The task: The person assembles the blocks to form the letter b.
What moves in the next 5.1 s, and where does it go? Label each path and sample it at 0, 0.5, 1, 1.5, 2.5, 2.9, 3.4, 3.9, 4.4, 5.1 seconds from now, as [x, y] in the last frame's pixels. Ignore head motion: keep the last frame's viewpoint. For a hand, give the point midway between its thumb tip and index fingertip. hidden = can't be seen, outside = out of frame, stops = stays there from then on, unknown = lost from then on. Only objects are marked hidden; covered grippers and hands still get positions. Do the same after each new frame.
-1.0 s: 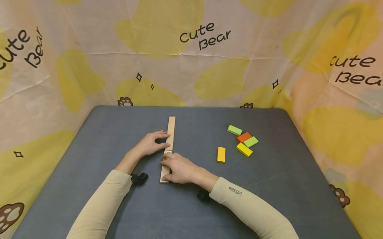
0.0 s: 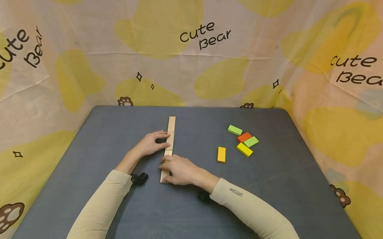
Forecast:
right hand: [158, 176] [158, 177] [159, 177] [162, 172] [183, 160] [196, 154] [208, 149] [213, 150] [216, 153] [220, 156]

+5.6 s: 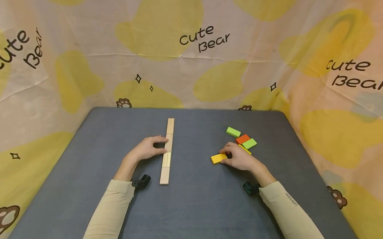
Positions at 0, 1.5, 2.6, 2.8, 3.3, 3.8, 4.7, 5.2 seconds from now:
orange-yellow block: [219, 159] [195, 144] [182, 143] stops
right hand: [218, 158] [195, 146] [181, 144] [180, 143] [179, 142] [184, 142] [206, 143] [228, 144]

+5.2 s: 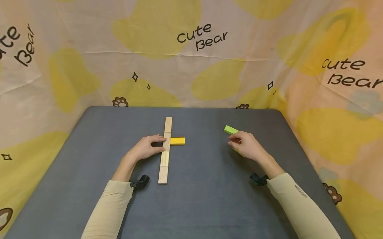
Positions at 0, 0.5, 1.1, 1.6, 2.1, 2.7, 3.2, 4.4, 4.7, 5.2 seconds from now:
bright yellow block: [236, 151] [240, 150] [238, 152] [235, 152] [226, 150] [213, 147] [205, 144] [192, 145] stops
right hand: [227, 142] [237, 148] [235, 153] [231, 153] [222, 151] [209, 148] [200, 145] [187, 145] stops

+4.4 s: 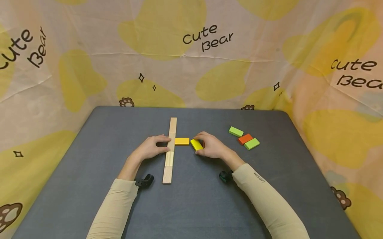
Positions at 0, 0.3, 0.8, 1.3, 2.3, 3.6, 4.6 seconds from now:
right hand: [192, 146] [191, 146] [192, 146] [191, 147] [200, 147] [243, 142] [250, 145]

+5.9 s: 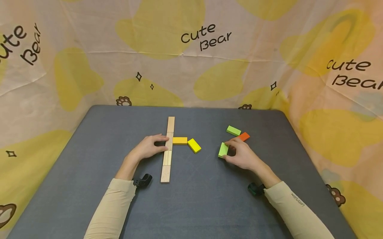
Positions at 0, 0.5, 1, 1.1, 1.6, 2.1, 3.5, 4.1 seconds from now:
light green block: [223, 150] [213, 154] [204, 160] [202, 161] stops
right hand: [221, 151] [210, 156] [201, 161] [200, 161] [198, 161] [198, 159] [232, 138] [241, 136]

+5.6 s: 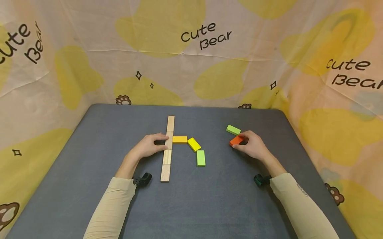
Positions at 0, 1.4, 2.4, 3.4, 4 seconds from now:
red-orange block: [236, 141] [218, 156] [202, 169] [199, 174] [198, 174]
right hand: [234, 141] [214, 156] [199, 171] [196, 176] [197, 174]

